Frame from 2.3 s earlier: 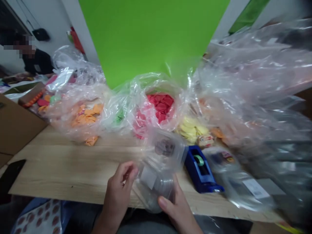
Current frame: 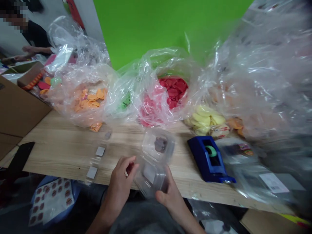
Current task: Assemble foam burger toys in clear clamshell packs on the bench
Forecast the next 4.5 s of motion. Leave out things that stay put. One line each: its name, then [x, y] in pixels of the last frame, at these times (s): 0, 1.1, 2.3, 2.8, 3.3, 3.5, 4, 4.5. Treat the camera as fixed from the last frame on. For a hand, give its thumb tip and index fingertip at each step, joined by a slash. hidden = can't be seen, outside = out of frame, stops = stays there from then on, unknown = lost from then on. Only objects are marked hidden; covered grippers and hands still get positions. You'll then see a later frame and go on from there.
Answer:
stack of clear clamshell packs: [154, 164] hidden [174, 171] [190, 169] [194, 170] [189, 174] [215, 180] [218, 186]
clear clamshell pack: hidden hidden [160, 154] [145, 154] stops
clear clamshell pack: hidden hidden hidden hidden hidden [180, 155] [180, 158] [176, 160]
left hand: [136, 164]/[137, 160] [120, 147]/[119, 139] [148, 146]/[147, 146] [138, 155]/[134, 143] [166, 163]/[164, 158] [168, 148]/[164, 147] [172, 150]/[170, 144] [204, 177]/[202, 169]

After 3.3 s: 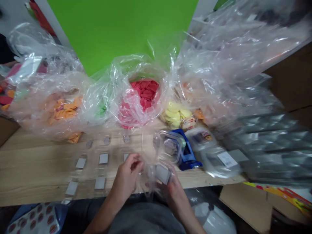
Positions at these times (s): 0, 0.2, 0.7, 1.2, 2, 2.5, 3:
stack of clear clamshell packs: [166, 162] [162, 168] [184, 168] [186, 172] [212, 149] [159, 169] [154, 161]
clear clamshell pack: hidden [152, 152] [159, 155] [161, 161] stops
clear clamshell pack: hidden hidden hidden hidden [170, 161] [150, 156] [146, 156]
left hand: [142, 161]/[141, 157] [141, 147]/[139, 147] [148, 148]/[147, 143] [175, 168]/[175, 160] [166, 156]/[159, 137] [162, 163]/[163, 154] [148, 161]/[154, 158]
right hand: [166, 181]/[158, 161] [161, 186]/[156, 166] [176, 177]/[176, 165] [199, 182]/[186, 170] [239, 159]/[215, 142] [163, 169]/[162, 148] [138, 172]/[143, 153]

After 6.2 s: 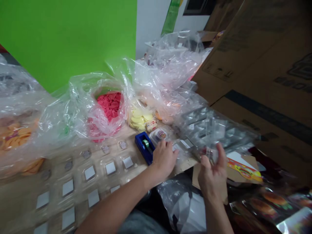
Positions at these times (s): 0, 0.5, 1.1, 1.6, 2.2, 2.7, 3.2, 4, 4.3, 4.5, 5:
clear clamshell pack: [43, 200] [43, 200] [43, 200] [43, 200] [43, 200] [10, 227] [19, 217] outside outside stops
clear clamshell pack: [68, 188] [68, 188] [68, 188] [68, 188] [68, 188] [68, 188] [39, 199] outside outside stops
clear clamshell pack: [89, 173] [89, 173] [89, 173] [89, 173] [89, 173] [89, 173] [84, 175] [21, 208] [21, 209] [13, 212] [31, 206]
clear clamshell pack: [110, 168] [110, 168] [110, 168] [110, 168] [110, 168] [106, 169] [101, 171] stops
clear clamshell pack: hidden hidden hidden [163, 140] [82, 182] [70, 187] [70, 187] outside outside stops
left hand: [178, 151]/[174, 143] [183, 145]/[183, 143] [177, 138]/[182, 135] [154, 133]/[157, 125] [66, 180]/[67, 169] outside [40, 218]/[36, 203] outside outside outside [55, 208]/[49, 200]

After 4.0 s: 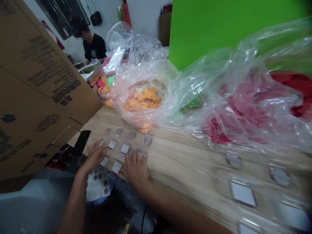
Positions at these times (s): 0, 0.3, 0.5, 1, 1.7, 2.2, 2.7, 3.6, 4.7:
clear clamshell pack: [141, 157] [144, 160] [150, 163] [149, 163] [144, 160] [148, 164] stops
clear clamshell pack: [242, 193] [242, 193] [242, 193] [242, 193] [168, 166] stops
clear clamshell pack: [294, 216] [294, 216] [294, 216] [282, 215] [187, 173] [190, 175] stops
left hand: [105, 155]/[109, 148] [116, 159]/[118, 152] [117, 158]/[117, 149] [160, 177]/[153, 163] [152, 167]/[148, 154] outside unknown
right hand: [120, 172]/[126, 154] [125, 175]/[129, 155] [143, 184]/[143, 162] outside/[267, 211] [190, 195]/[190, 171] unknown

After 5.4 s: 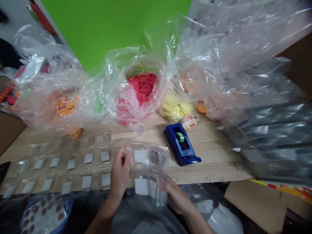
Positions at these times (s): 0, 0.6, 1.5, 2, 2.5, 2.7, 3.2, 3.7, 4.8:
stack of clear clamshell packs: [157, 175] [187, 159] [165, 173] [165, 178] [171, 188] [170, 193] [172, 202] [175, 196] [186, 198]
clear clamshell pack: [140, 157] [125, 152] stops
clear clamshell pack: hidden hidden hidden hidden hidden hidden [163, 179] [157, 169] [158, 165]
left hand: [129, 153]/[127, 147] [117, 150]/[115, 140] [144, 167]/[146, 163] [145, 171]/[149, 161] [151, 178]/[152, 161] [152, 184]/[152, 167] [147, 161]/[143, 148] [152, 162]/[142, 146] [156, 164]/[150, 155]
right hand: [157, 181]/[149, 173] [191, 158]/[179, 162] [172, 188]/[156, 168] [177, 191]/[157, 174] [187, 211]/[158, 177] [184, 214]/[160, 180] [182, 222]/[159, 189] [188, 219]/[160, 181] [194, 214]/[169, 183]

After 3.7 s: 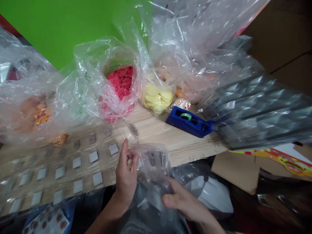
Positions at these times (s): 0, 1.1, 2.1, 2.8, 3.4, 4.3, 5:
stack of clear clamshell packs: [153, 181] [161, 180] [200, 163] [183, 166] [179, 175] [196, 157] [193, 175]
clear clamshell pack: [140, 159] [140, 156] [144, 140] [137, 141] stops
clear clamshell pack: hidden hidden hidden [166, 154] [164, 149] [157, 141] hidden
left hand: [136, 154]/[126, 141] [139, 155]/[135, 148] [136, 136]/[128, 125] [156, 153]/[157, 147] [154, 140]/[150, 136] [171, 157]/[170, 148] [170, 137]/[165, 135]
right hand: [165, 199]/[144, 171] [171, 193]/[153, 170] [203, 168]/[186, 161] [190, 179]/[168, 154] [180, 185]/[170, 168] [210, 167]/[179, 147] [209, 187]/[170, 150]

